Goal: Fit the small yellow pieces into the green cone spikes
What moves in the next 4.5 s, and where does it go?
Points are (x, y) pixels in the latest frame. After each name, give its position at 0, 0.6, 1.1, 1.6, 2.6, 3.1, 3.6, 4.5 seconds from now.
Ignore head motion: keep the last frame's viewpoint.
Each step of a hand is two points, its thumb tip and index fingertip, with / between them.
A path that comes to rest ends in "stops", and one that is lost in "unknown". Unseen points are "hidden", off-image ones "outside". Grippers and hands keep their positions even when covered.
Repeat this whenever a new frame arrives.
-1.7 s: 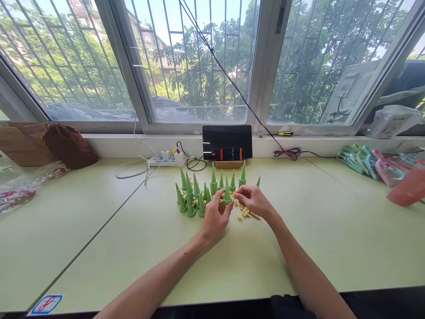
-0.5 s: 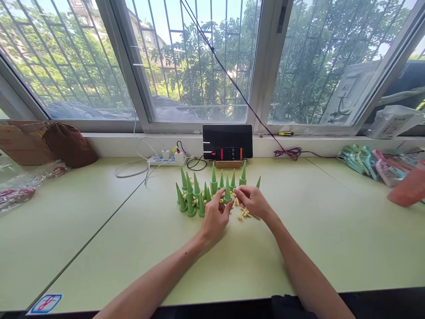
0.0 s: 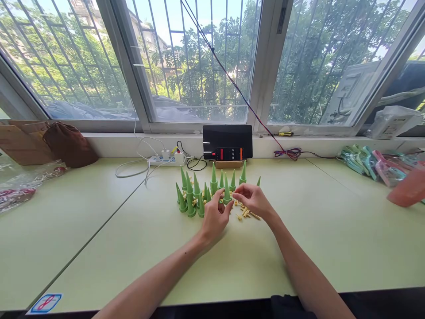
right hand: (232, 195)/(235, 197) (232, 195)/(235, 198) (232, 195)/(236, 199) (234, 191)/(243, 203) (233, 194)/(232, 192) stops

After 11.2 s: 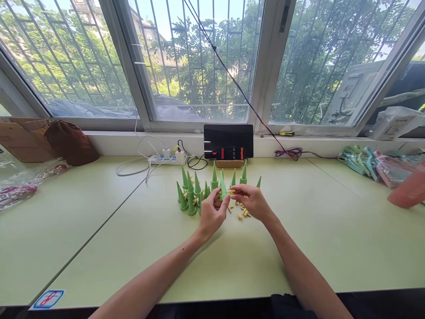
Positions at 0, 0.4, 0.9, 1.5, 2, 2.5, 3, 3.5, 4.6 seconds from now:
green cone spike: (224, 189) (224, 189) (225, 188) (229, 193) (229, 193) (229, 193) (229, 193) (232, 194) (227, 190)
right hand: (233, 195)/(230, 191) (233, 194)/(229, 191) (233, 194)/(230, 192) (235, 189)/(237, 201) (235, 189)/(240, 202) (235, 190)/(239, 201) (235, 189)/(239, 201) (235, 189)/(238, 196) (233, 193)/(231, 189)

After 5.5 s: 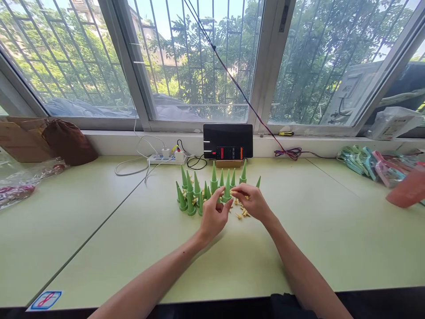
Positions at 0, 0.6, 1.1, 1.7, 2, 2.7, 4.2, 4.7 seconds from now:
right hand: (233, 192)/(231, 195) (235, 191)/(240, 202) (234, 192)/(234, 193) (232, 193)/(231, 192) (234, 191)/(234, 197) (236, 190)/(243, 200) (234, 191)/(234, 199) (235, 189)/(241, 202)

